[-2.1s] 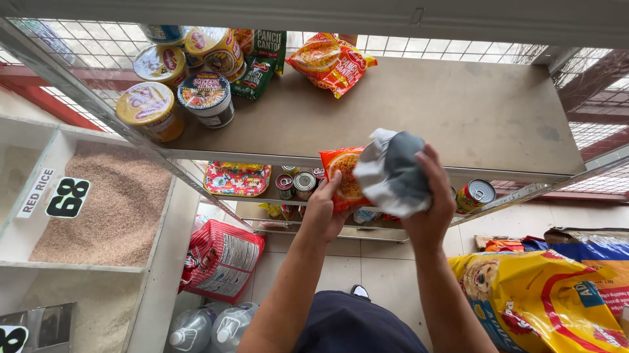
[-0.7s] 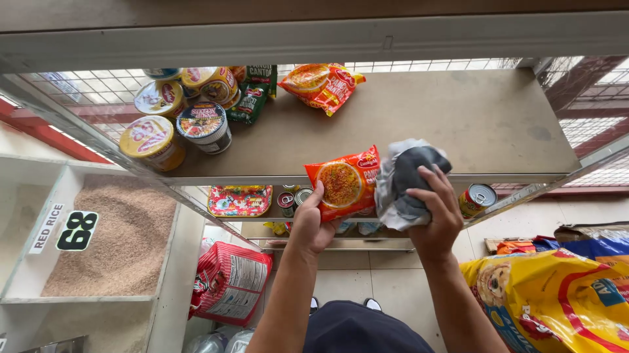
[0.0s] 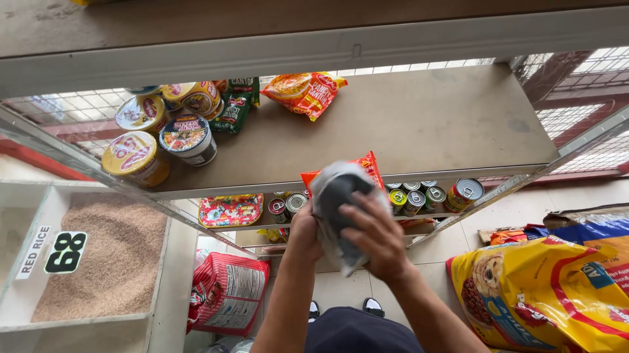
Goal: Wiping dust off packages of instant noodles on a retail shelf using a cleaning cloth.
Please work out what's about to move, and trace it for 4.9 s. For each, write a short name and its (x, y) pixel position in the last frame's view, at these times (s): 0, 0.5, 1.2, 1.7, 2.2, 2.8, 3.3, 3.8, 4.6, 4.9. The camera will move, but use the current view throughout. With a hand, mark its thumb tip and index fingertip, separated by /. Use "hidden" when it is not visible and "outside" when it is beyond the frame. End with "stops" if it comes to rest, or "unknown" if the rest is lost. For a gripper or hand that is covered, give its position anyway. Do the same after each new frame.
orange instant noodle packet: (346, 178) (344, 179) (342, 199) (344, 198) (341, 195) (338, 186) (345, 182) (335, 195) (371, 194) (347, 211)
grey and white cleaning cloth: (345, 211) (342, 214) (394, 193) (414, 181) (410, 181) (354, 208) (345, 210) (371, 196) (384, 218) (400, 189)
left hand: (312, 192)/(327, 190) (313, 195)/(325, 192) (316, 196)/(327, 192) (314, 196)/(324, 191) (314, 194)/(323, 190) (313, 195)/(322, 190) (315, 198)/(324, 194) (317, 194)/(322, 190) (351, 215)/(349, 207) (330, 215)/(334, 208)
right hand: (354, 227)/(349, 229) (349, 225)/(347, 229) (392, 202)/(388, 206) (414, 191)/(407, 193) (410, 191)/(399, 192) (364, 216)/(362, 218) (354, 224)/(355, 224) (385, 208)/(379, 210) (395, 216)/(395, 220) (418, 191)/(410, 195)

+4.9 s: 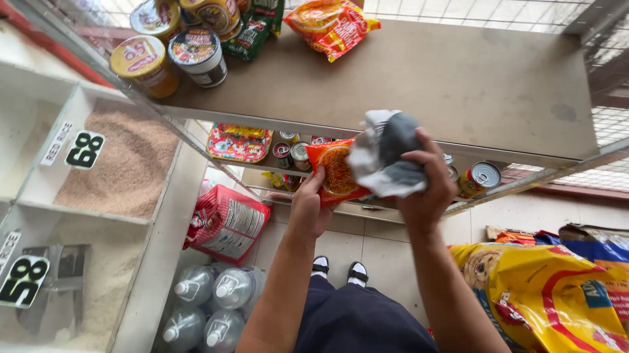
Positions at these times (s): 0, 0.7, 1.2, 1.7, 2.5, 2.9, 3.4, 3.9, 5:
orange instant noodle packet: (339, 171) (328, 166) (320, 163) (319, 159) (341, 156) (353, 155) (348, 154) (359, 161) (326, 149)
grey and white cleaning cloth: (389, 154) (334, 163) (336, 167) (349, 150) (324, 157) (309, 167) (307, 171) (295, 171) (319, 158)
left hand: (320, 171)/(327, 165) (320, 166)/(329, 155) (312, 164)/(323, 160) (304, 156)/(318, 152) (310, 158)/(322, 157) (314, 157)/(327, 158) (308, 152)/(327, 155) (306, 152)/(328, 154) (297, 151)/(317, 149)
right hand: (408, 160)/(397, 162) (348, 171)/(345, 169) (343, 172)/(343, 174) (353, 161)/(352, 158) (331, 158)/(334, 161) (328, 169)/(324, 167) (295, 187)/(315, 182) (282, 193)/(303, 161) (325, 172)/(321, 153)

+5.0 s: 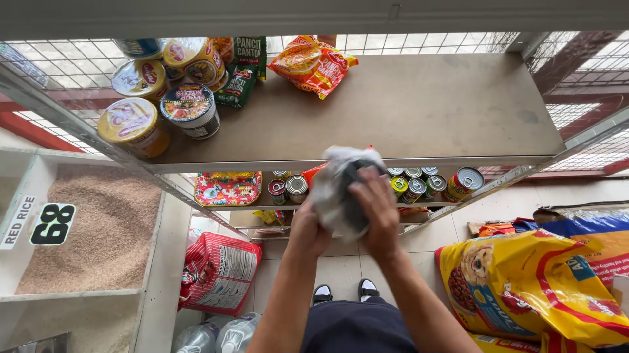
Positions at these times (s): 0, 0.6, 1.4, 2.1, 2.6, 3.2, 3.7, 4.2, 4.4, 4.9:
orange instant noodle packet: (339, 179) (339, 179) (346, 193) (389, 206) (370, 215) (347, 194) (356, 189) (345, 203) (359, 197) (352, 201)
grey and white cleaning cloth: (348, 190) (346, 197) (406, 173) (402, 187) (393, 191) (443, 187) (322, 207) (378, 169) (333, 202) (332, 211)
left hand: (312, 186)/(329, 181) (311, 185)/(333, 183) (312, 188)/(331, 187) (391, 232)/(382, 196) (366, 222)/(339, 193) (338, 206)/(331, 196) (341, 211)/(334, 195) (349, 221)/(340, 198) (353, 228)/(345, 204) (347, 222)/(345, 201)
right hand: (355, 203)/(350, 185) (355, 211)/(343, 203) (411, 190)/(410, 171) (396, 206)/(383, 198) (394, 209)/(383, 205) (454, 187)/(450, 189) (331, 223)/(328, 193) (383, 193)/(380, 164) (343, 208)/(332, 190) (340, 213)/(330, 203)

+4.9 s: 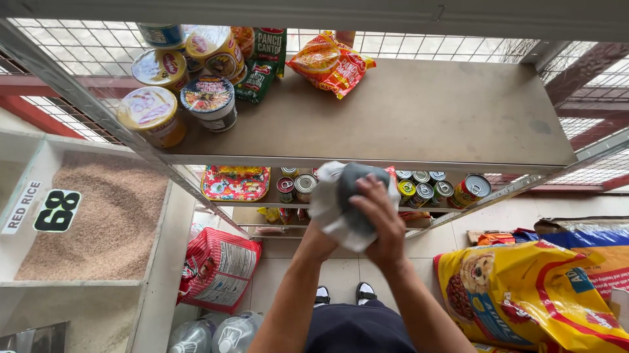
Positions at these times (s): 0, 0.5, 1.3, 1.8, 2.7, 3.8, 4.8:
orange instant noodle packet: (369, 196) (375, 193) (356, 202) (361, 203) (366, 208) (359, 205) (357, 206)
grey and white cleaning cloth: (352, 203) (351, 209) (398, 179) (405, 177) (411, 180) (409, 180) (395, 179)
right hand: (360, 207)/(351, 195) (351, 218)/(353, 200) (400, 196)/(409, 174) (407, 201)/(419, 168) (408, 191)/(423, 172) (414, 196)/(420, 171) (398, 193)/(406, 168)

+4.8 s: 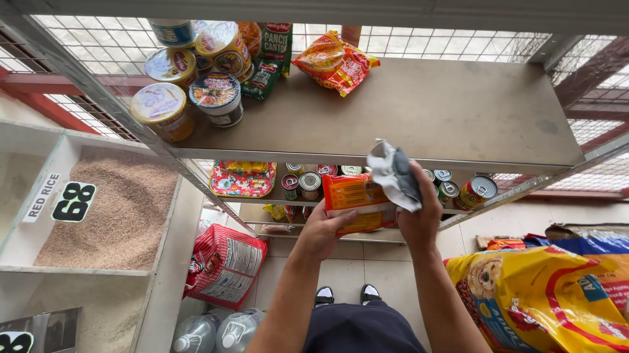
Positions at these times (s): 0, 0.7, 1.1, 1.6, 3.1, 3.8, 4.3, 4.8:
orange instant noodle packet: (358, 203) (363, 194) (350, 195) (354, 193) (367, 191) (343, 198) (344, 197) (361, 199)
grey and white cleaning cloth: (394, 176) (342, 211) (368, 192) (367, 191) (341, 209) (374, 173) (379, 168) (399, 164)
left hand: (358, 214)/(353, 193) (356, 213)/(349, 192) (359, 211)/(351, 192) (364, 211)/(354, 189) (362, 214)/(355, 192) (346, 212)/(339, 191) (348, 212)/(341, 191) (363, 214)/(355, 191)
right hand: (397, 190)/(404, 164) (357, 217)/(365, 181) (373, 201)/(387, 175) (371, 202)/(391, 170) (342, 216)/(360, 190) (380, 185)/(391, 159) (387, 183)/(398, 156) (404, 181)/(415, 151)

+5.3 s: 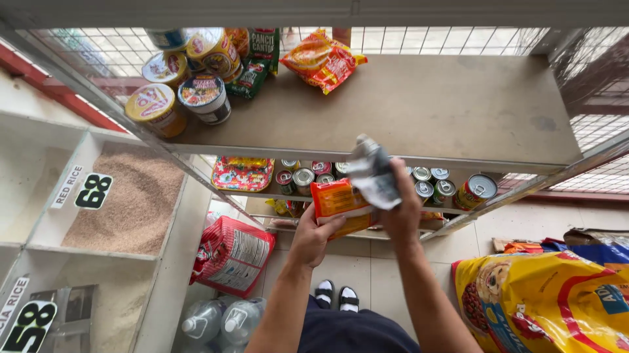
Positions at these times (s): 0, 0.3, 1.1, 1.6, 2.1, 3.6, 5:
orange instant noodle packet: (343, 206) (362, 191) (348, 189) (346, 193) (341, 194) stops
grey and white cleaning cloth: (374, 174) (346, 200) (402, 192) (401, 198) (396, 203) (387, 201) (382, 202)
left hand: (347, 219)/(338, 197) (346, 220)/(341, 202) (317, 179)/(340, 181) (315, 183)/(341, 184) (311, 184)/(334, 186) (306, 188)/(326, 191) (309, 184)/(330, 188)
right hand: (382, 188)/(389, 161) (349, 210)/(366, 181) (402, 200)/(394, 195) (399, 211)/(398, 203) (392, 215)/(392, 211) (379, 216)/(374, 213) (386, 212)/(383, 207)

